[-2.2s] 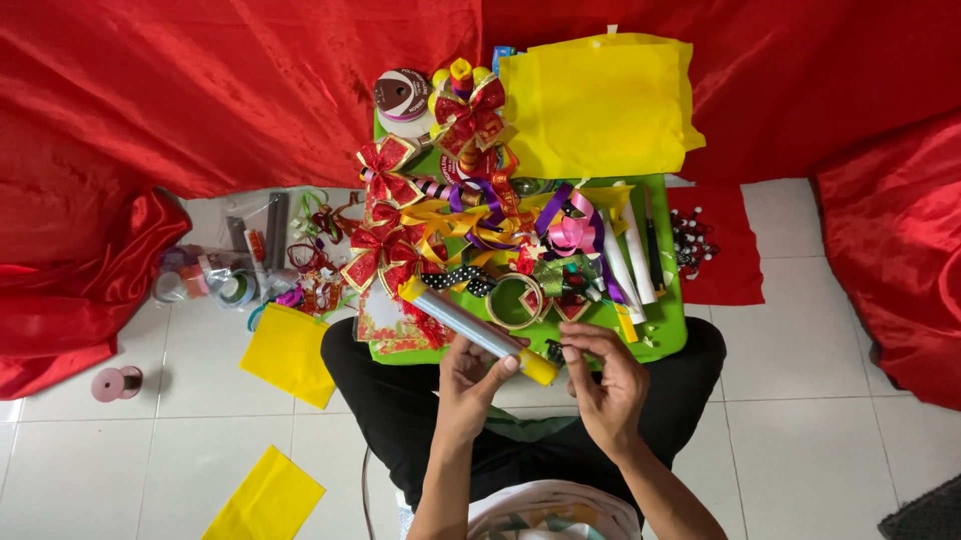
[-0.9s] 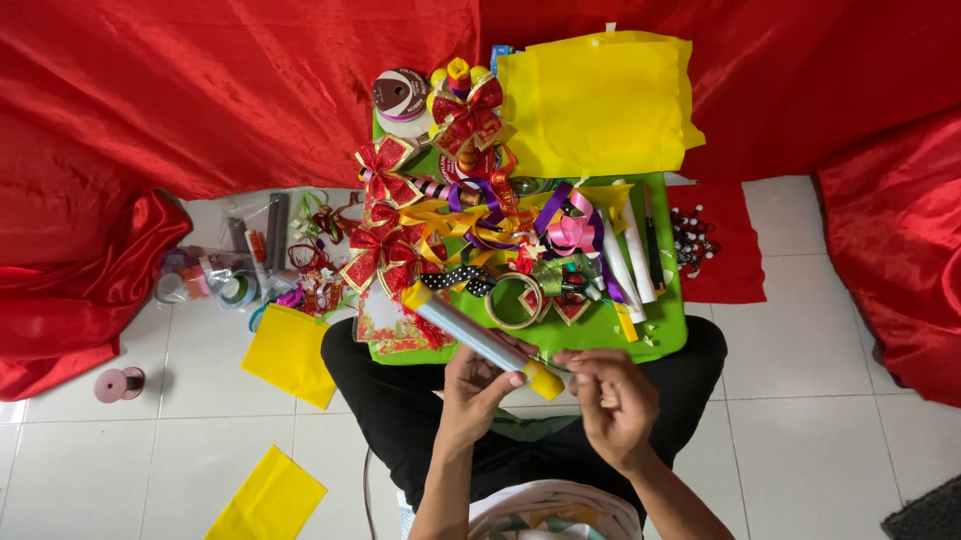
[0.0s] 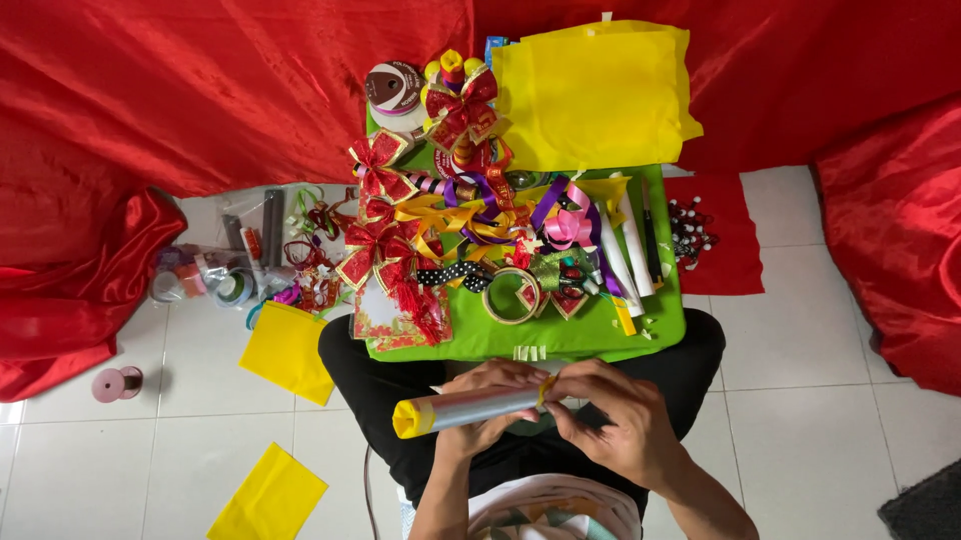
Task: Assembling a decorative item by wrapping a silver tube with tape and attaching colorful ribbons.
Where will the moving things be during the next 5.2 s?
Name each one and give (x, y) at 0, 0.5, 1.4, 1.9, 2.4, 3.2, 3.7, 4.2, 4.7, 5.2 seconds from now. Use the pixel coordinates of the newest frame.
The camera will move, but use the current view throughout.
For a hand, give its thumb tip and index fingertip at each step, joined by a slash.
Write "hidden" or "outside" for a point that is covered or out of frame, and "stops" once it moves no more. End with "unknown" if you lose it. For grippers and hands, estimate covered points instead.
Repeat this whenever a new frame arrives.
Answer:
silver tube with yellow ends: (475, 405) (475, 413) (473, 369) (484, 367) (490, 365) (496, 367) (490, 364) (490, 366) (484, 366) (482, 372)
black polka-dot ribbon: (589, 413) (592, 411) (594, 385) (599, 382) (595, 378) (589, 380) (589, 379) (595, 378) (580, 385) (590, 383)
left hand: (531, 414)/(530, 391) (539, 421)/(535, 395) (521, 405)/(519, 380) (529, 415)/(525, 386) (532, 415)/(528, 386) (530, 422)/(532, 387) (523, 416)/(524, 376) (523, 420)/(524, 382) (518, 415)/(516, 372) (524, 422)/(519, 386)
right hand: (548, 405)/(550, 395) (551, 410)/(551, 398) (617, 394)/(584, 369) (567, 392)/(543, 391) (556, 404)/(548, 392) (559, 391)/(557, 374) (575, 392)/(563, 387) (576, 384)/(570, 391) (578, 397)/(567, 390) (563, 393)/(557, 377)

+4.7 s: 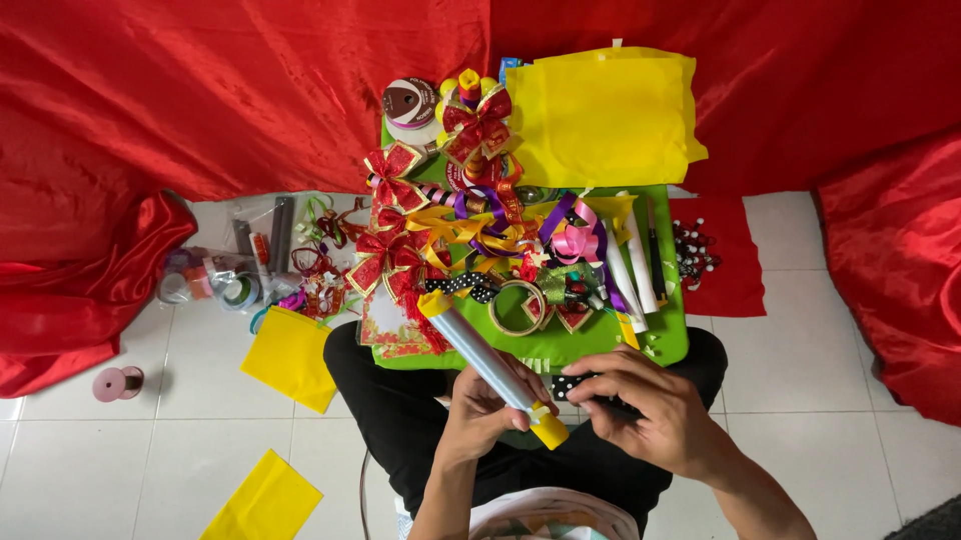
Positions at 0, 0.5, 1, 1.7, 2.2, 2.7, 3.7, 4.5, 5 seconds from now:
black polka-dot ribbon: (587, 391) (596, 391) (597, 386) (595, 388) (597, 397) (598, 401) (593, 398) (549, 366) (546, 367)
left hand: (526, 420)/(524, 378) (532, 427)/(527, 392) (531, 429)/(528, 388) (534, 429)/(525, 393) (536, 430)/(531, 399) (537, 425)/(530, 396) (540, 421)/(533, 392) (534, 397)/(523, 372) (540, 396)/(533, 380)
right hand: (585, 404)/(574, 396) (570, 400)/(564, 385) (568, 400)/(564, 386) (561, 405)/(558, 392) (556, 412)/(555, 400) (556, 416)/(552, 407) (556, 409)/(552, 400) (548, 399)/(553, 387) (552, 395)/(557, 391)

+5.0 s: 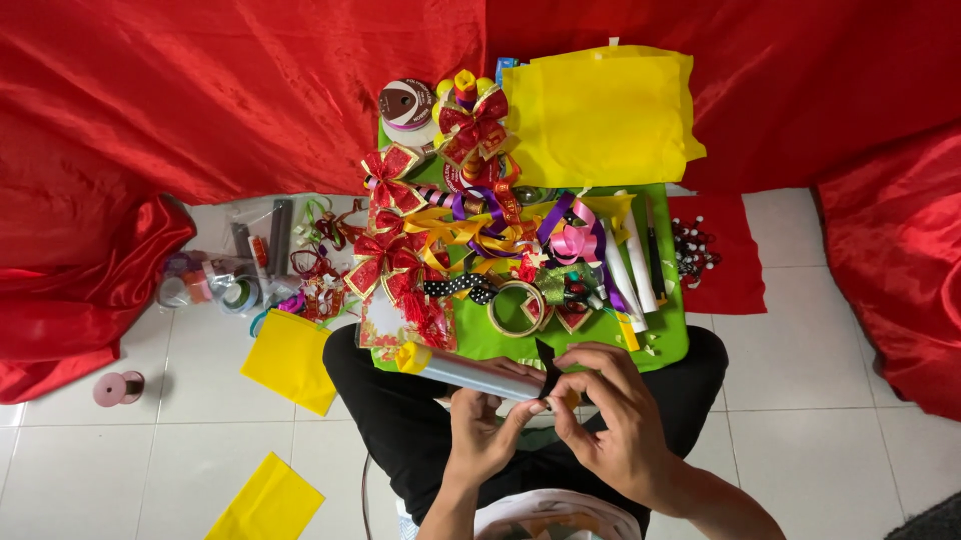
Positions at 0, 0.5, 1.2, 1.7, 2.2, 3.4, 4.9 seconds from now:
silver tube with yellow ends: (483, 376) (481, 379) (473, 374) (475, 374) (486, 403) (483, 427) (507, 416)
black polka-dot ribbon: (548, 370) (550, 382) (545, 378) (543, 380) (551, 421) (589, 409) (590, 444)
left hand: (542, 400)/(534, 383) (535, 400)/(531, 389) (527, 389)/(510, 364) (528, 394)/(516, 371) (535, 430)/(527, 403) (529, 462)/(519, 425) (552, 447)/(552, 422)
right hand: (554, 399)/(559, 394) (551, 395)/(566, 388) (564, 397)/(579, 358) (545, 406)/(555, 372) (545, 436)/(545, 388) (598, 392)/(597, 379) (564, 455)/(581, 430)

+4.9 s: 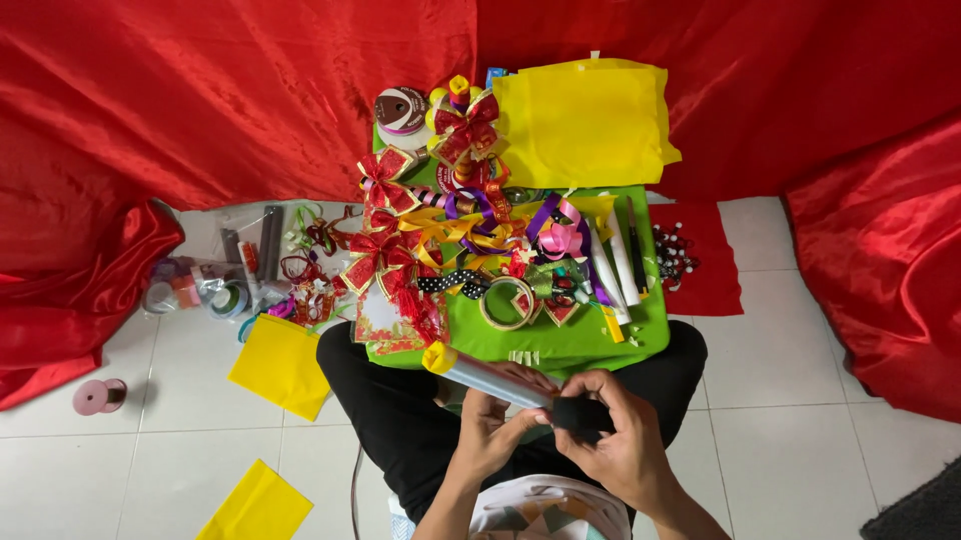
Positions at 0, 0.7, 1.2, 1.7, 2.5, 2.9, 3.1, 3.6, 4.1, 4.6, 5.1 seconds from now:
black polka-dot ribbon: (580, 414) (580, 412) (575, 394) (587, 412) (600, 393) (599, 398) stops
left hand: (545, 412)/(544, 391) (550, 402)/(550, 388) (546, 401)/(536, 372) (543, 407)/(540, 382) (546, 422)/(544, 395) (545, 421)/(543, 385) stops
right hand: (556, 425)/(571, 401) (557, 417)/(563, 403) (558, 410)/(566, 383) (574, 439)/(572, 401) (571, 404)/(568, 395) (568, 409)/(562, 400) stops

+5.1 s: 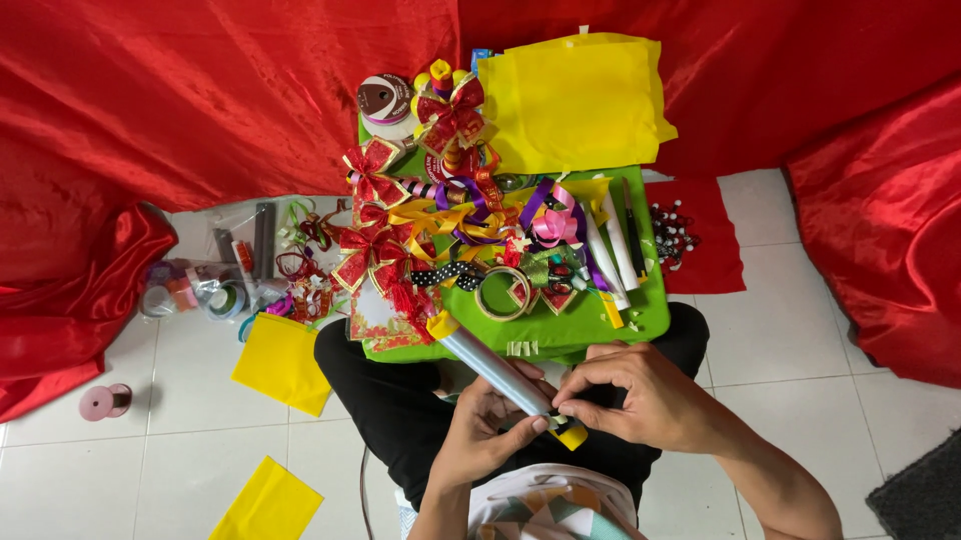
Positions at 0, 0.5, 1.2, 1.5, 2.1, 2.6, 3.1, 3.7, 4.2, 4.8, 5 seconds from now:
silver tube with yellow ends: (506, 380) (501, 375) (484, 355) (482, 357) (485, 362) (486, 363) (489, 367) stops
black polka-dot ribbon: (592, 399) (586, 399) (543, 358) (541, 350) (544, 354) stops
left hand: (547, 419)/(539, 379) (548, 409)/(534, 377) (530, 370)/(510, 349) (530, 369)/(507, 351) (531, 370)/(511, 352) (531, 371)/(514, 353) (538, 377)/(517, 356) stops
right hand: (560, 409)/(557, 404) (557, 409)/(553, 401) (545, 385)/(544, 364) (543, 375)/(543, 363) (540, 367)/(551, 362) (543, 362)/(552, 360) (544, 366)/(556, 361) (555, 362)/(555, 364) (548, 374)/(557, 367) stops

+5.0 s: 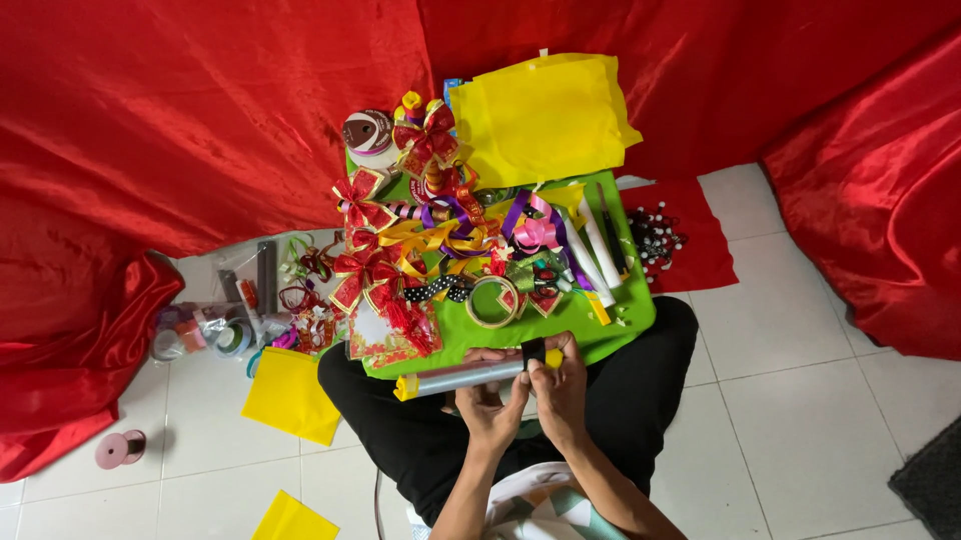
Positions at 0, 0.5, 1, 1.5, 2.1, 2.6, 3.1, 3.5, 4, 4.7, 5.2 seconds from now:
black polka-dot ribbon: (533, 353) (533, 354) (533, 353) (532, 354) (533, 355) (535, 356) (536, 358) (537, 381) (541, 392) (545, 397) (542, 381)
left hand: (525, 374)/(502, 359) (525, 374)/(501, 359) (526, 375)/(502, 357) (523, 374)/(501, 360) (525, 376)/(501, 362) (526, 378)/(503, 363) (528, 378)/(503, 362) (520, 390)/(502, 369) (524, 400)/(496, 365) stops
right hand: (532, 363)/(543, 359) (531, 366)/(542, 359) (544, 356)/(544, 360) (536, 358)/(544, 366) (536, 361)/(542, 362) (534, 366)/(543, 363) (536, 368)/(545, 364) (546, 394)/(543, 357) (558, 382)/(544, 377) (564, 411)/(551, 391) (544, 395)/(547, 366)

